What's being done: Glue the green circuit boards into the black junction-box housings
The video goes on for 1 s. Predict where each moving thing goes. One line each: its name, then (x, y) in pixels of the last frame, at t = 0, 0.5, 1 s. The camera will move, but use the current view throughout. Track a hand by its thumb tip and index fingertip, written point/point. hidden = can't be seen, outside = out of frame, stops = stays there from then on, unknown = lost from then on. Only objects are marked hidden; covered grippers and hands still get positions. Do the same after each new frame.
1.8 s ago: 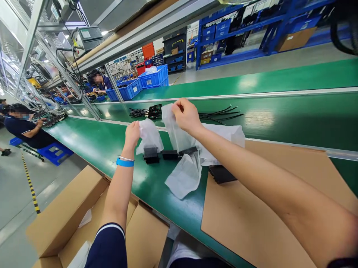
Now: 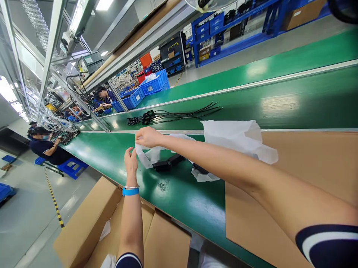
white wrapping sheet: (235, 140) (235, 140) (242, 150)
white wrapping sheet: (180, 138) (171, 146) (194, 89)
white wrapping sheet: (145, 155) (130, 120) hidden
left hand: (175, 146)/(174, 145) (189, 146)/(187, 145) (256, 158)/(242, 138)
right hand: (176, 139)/(176, 140) (157, 70)/(160, 78) (262, 93)/(265, 86)

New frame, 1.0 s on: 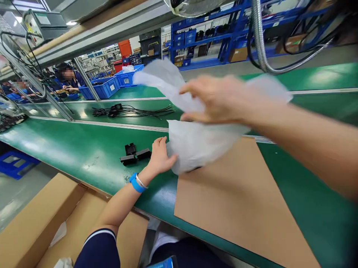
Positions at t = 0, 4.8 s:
left hand: (214, 152)/(205, 135) (244, 124)/(242, 124)
right hand: (221, 98)/(224, 93) (263, 135)/(258, 132)

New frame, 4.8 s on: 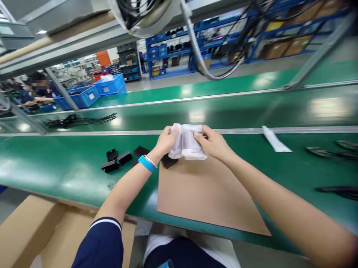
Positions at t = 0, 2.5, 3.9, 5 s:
bundle of white wrapping sheets: (187, 141) (158, 128) (144, 100) hidden
left hand: (217, 125)/(215, 125) (192, 120)/(187, 113) (175, 103)/(172, 93) unknown
right hand: (231, 132)/(228, 130) (189, 115)/(189, 117) (172, 90)/(168, 84) unknown

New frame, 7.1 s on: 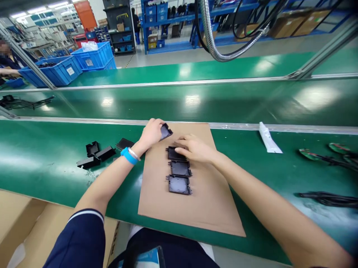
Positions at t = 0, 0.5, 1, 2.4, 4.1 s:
black junction-box housing: (179, 185) (183, 199) (212, 194) stops
black junction-box housing: (180, 168) (181, 180) (185, 173) stops
black junction-box housing: (165, 132) (181, 144) stops
black junction-box housing: (177, 153) (176, 163) (181, 155) stops
black junction-box housing: (145, 154) (148, 141) (151, 127) (180, 127) hidden
left hand: (197, 124)/(202, 124) (197, 141)/(198, 135) (190, 126)/(194, 122) (203, 135)/(203, 125) (330, 119)/(348, 91)
right hand: (214, 149)/(211, 143) (217, 182)/(211, 161) stops

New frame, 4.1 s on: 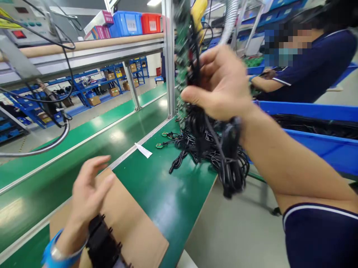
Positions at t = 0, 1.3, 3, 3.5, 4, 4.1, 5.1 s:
green circuit board with cables: hidden hidden (40, 212) (82, 188) outside outside (83, 257)
green circuit board with cables: (182, 63) (80, 216) hidden outside outside outside outside
left hand: (151, 172)/(146, 156) (172, 187)/(173, 172) unknown
right hand: (216, 96)/(230, 71) (200, 183)/(200, 178) unknown

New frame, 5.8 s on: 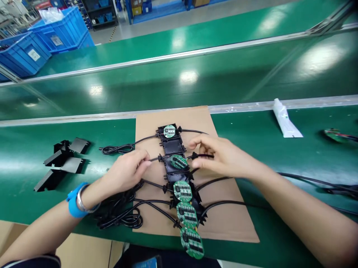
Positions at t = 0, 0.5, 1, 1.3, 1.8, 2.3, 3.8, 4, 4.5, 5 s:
green circuit board with cables: (178, 162) (174, 144) stops
green circuit board with cables: (182, 191) (182, 191) (185, 193) (176, 166) stops
green circuit board with cables: (187, 214) (187, 214) (187, 214) (187, 214) (186, 211) (185, 216) (176, 176) stops
green circuit board with cables: (192, 243) (192, 243) (192, 243) (192, 243) (192, 243) (192, 243) (188, 253) (197, 229) (187, 214) (177, 212)
left hand: (188, 158)/(186, 163) (187, 148)/(185, 148) (207, 181)/(209, 173) (199, 162)/(198, 160) (216, 216)/(210, 190) (209, 203)/(209, 190) (194, 213)/(198, 205) (193, 205)/(194, 204) (187, 209)/(187, 210) (181, 191)/(181, 195)
right hand: (226, 157)/(227, 149) (228, 144)/(227, 146) (221, 192)/(224, 186) (233, 152)/(228, 154) (229, 206)/(226, 193) (231, 213)/(228, 194) (257, 203)/(252, 204) (265, 195)/(257, 195) (258, 190)/(253, 189) (260, 194)/(261, 200)

